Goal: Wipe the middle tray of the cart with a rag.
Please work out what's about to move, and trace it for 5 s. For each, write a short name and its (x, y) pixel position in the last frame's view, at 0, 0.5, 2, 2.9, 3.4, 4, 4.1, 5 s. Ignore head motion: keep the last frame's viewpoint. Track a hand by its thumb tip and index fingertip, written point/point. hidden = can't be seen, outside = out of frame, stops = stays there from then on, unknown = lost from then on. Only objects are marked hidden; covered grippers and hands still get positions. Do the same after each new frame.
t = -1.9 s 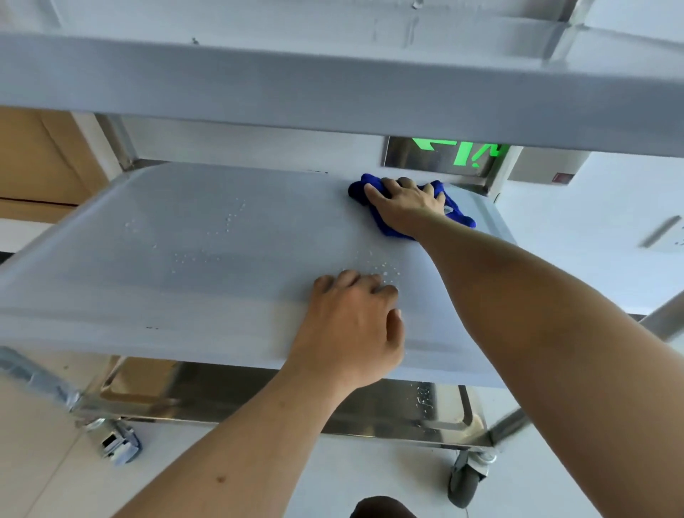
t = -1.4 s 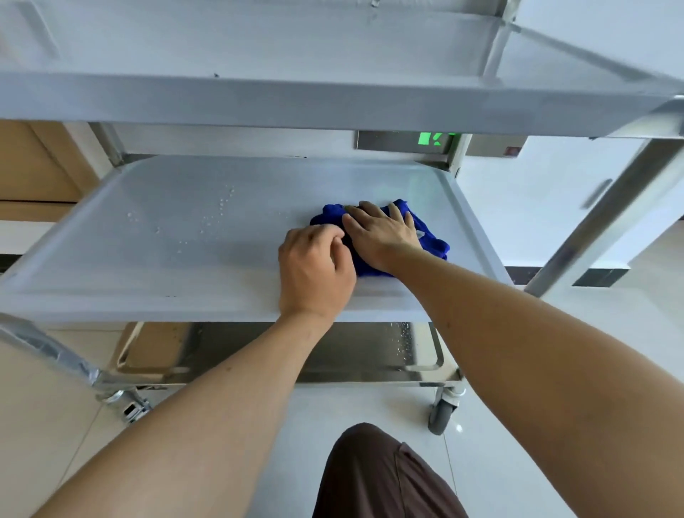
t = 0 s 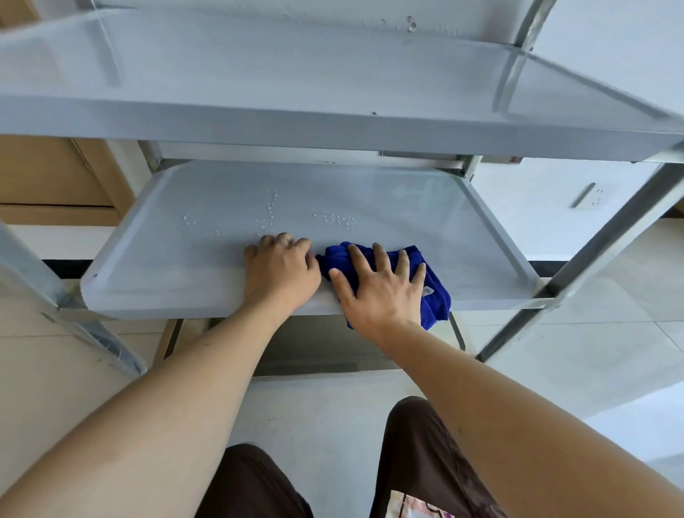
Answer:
blue rag: (387, 283) (361, 260) (352, 236) (338, 289) (269, 278) (262, 204) (258, 195) (190, 204)
left hand: (307, 253)/(305, 251) (295, 255)/(296, 261) (305, 257)/(301, 259) (271, 242)/(283, 218) (172, 245)/(169, 237) (170, 247)/(171, 243) (170, 245)/(172, 241) (133, 250)/(142, 234)
right hand: (334, 267)/(352, 245) (315, 243)/(322, 227) (317, 220)/(324, 203) (288, 282)/(300, 256) (212, 265)/(226, 241) (224, 194)/(232, 181) (221, 184)/(231, 173) (143, 192)/(146, 188)

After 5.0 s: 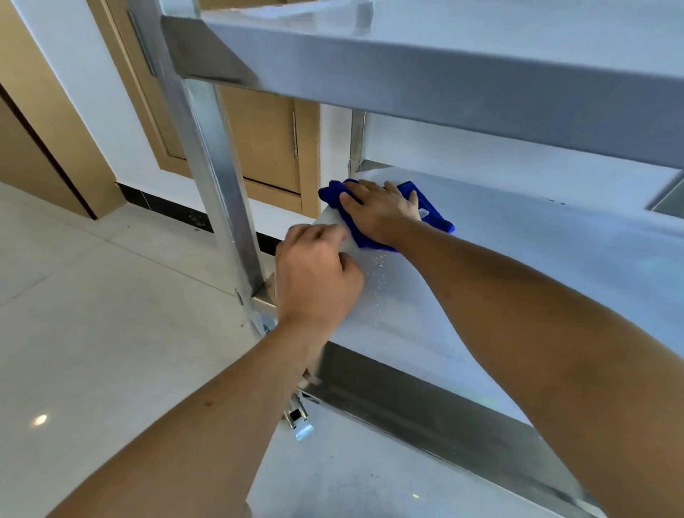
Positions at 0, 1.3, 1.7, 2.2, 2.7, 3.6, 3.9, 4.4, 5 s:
blue rag: (383, 214) (341, 323) (472, 370) outside outside (592, 329) (466, 294) (360, 241) (510, 276)
left hand: (335, 256)/(343, 239) (241, 309)/(258, 292) (388, 337)/(401, 323) (673, 437)/(683, 420) outside (449, 379)/(424, 343) (414, 359)/(388, 332) (407, 357)/(385, 337) (458, 367)/(432, 327)
right hand: (347, 191)/(346, 186) (294, 345)/(276, 277) (396, 368)/(395, 316) (651, 473)/(650, 406) outside (545, 289)/(560, 268) (416, 266)/(441, 240) (315, 220)/(332, 202) (472, 251)/(479, 232)

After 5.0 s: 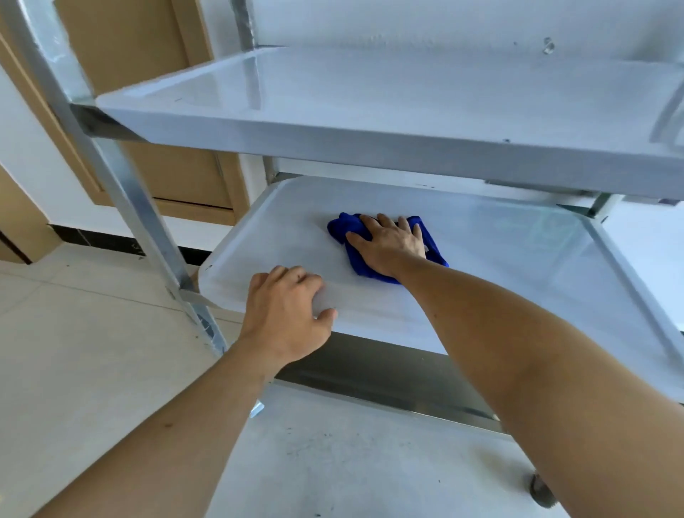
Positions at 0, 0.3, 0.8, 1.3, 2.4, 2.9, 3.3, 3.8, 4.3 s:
blue rag: (385, 246) (497, 261) (568, 256) (546, 227) (300, 204) (296, 215) (295, 230) (290, 282) (306, 320)
left hand: (333, 308)/(319, 287) (478, 303)/(458, 283) (545, 286)/(515, 270) (482, 264)/(456, 251) (338, 247)/(334, 250) (330, 260)/(325, 256) (296, 309)/(289, 289) (223, 321)/(229, 295) (217, 368)/(230, 348)
right hand: (351, 231)/(362, 217) (467, 242)/(473, 230) (539, 234)/(544, 232) (515, 210)/(522, 210) (269, 198)/(275, 188) (269, 211)/(271, 200) (260, 227)/(265, 212) (239, 288)/(254, 258) (279, 344)/(251, 308)

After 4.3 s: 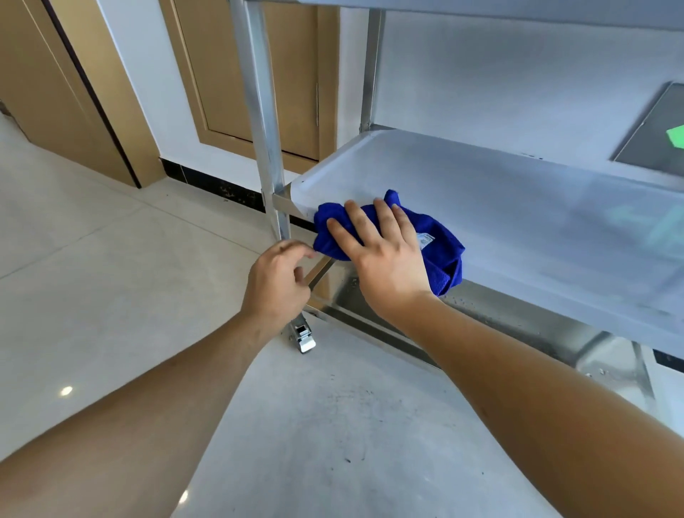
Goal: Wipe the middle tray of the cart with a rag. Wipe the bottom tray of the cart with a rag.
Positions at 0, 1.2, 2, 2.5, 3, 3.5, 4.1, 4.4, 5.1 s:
blue rag: (393, 241) (368, 281) (387, 235) (394, 255) (421, 319) (454, 315) (468, 260) (473, 263) (508, 338)
left hand: (295, 271)/(311, 255) (355, 286)/(355, 283) (378, 302)/(367, 292) (381, 295)/(369, 279) (382, 294)/(366, 306) (432, 296)/(418, 296) (446, 308)/(435, 299) (448, 310)/(437, 301) (452, 312)/(440, 308)
right hand: (361, 258)/(341, 218) (348, 298)/(354, 263) (379, 228)/(381, 213) (385, 251)/(383, 238) (395, 312)/(402, 293) (427, 308)/(437, 284) (449, 252)/(463, 243) (454, 254)/(466, 246) (482, 325)/(493, 308)

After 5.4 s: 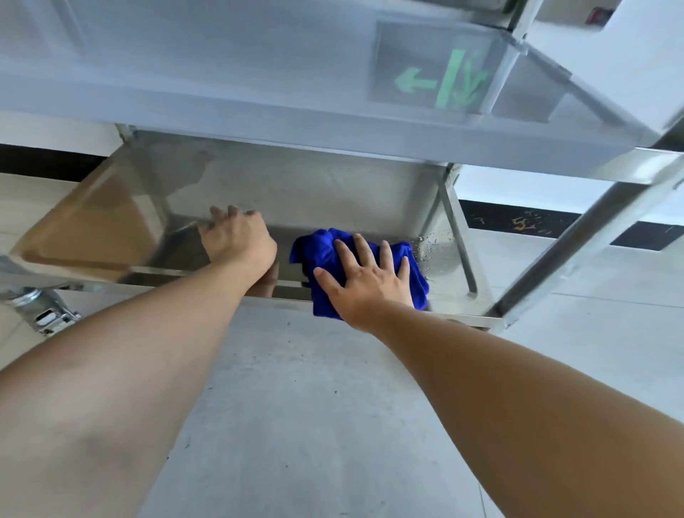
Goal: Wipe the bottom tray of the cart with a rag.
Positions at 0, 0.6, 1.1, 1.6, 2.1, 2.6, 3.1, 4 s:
blue rag: (359, 271) (421, 251) (407, 189) (337, 182) (208, 194) (102, 230) (209, 251) (440, 281)
left hand: (259, 233)/(248, 227) (360, 243)/(351, 246) (358, 242)/(352, 245) (262, 222)/(262, 230) (114, 272)/(110, 269) (82, 319)/(83, 279) (140, 309)/(173, 290) (391, 329)/(413, 304)
right hand: (319, 268)/(337, 238) (380, 243)/(405, 216) (377, 177)/(395, 166) (305, 170)/(324, 160) (159, 184)/(188, 167) (50, 221)/(64, 204) (162, 249)/(181, 223) (431, 260)/(434, 266)

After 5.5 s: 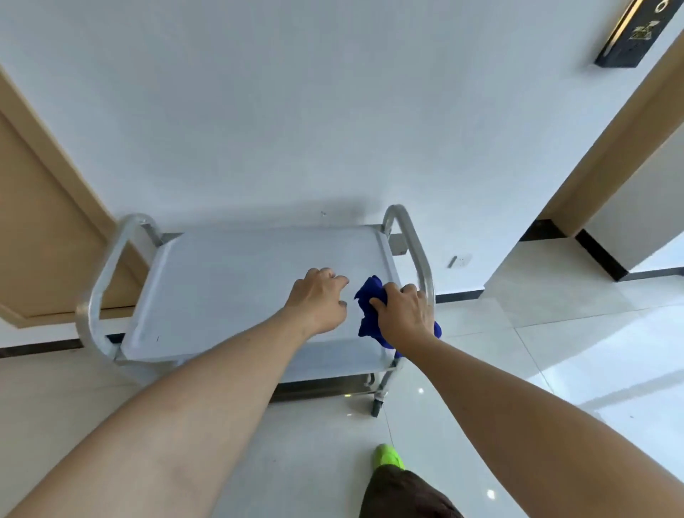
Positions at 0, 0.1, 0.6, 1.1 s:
blue rag: (385, 312) (401, 288) (409, 243) (405, 230)
left hand: (341, 298)/(343, 280) (353, 279)/(355, 261) (378, 233)/(376, 225) (380, 228)/(377, 222)
right hand: (378, 293)/(388, 296) (394, 268)/(402, 270) (406, 259)/(403, 234) (409, 246)/(401, 223)

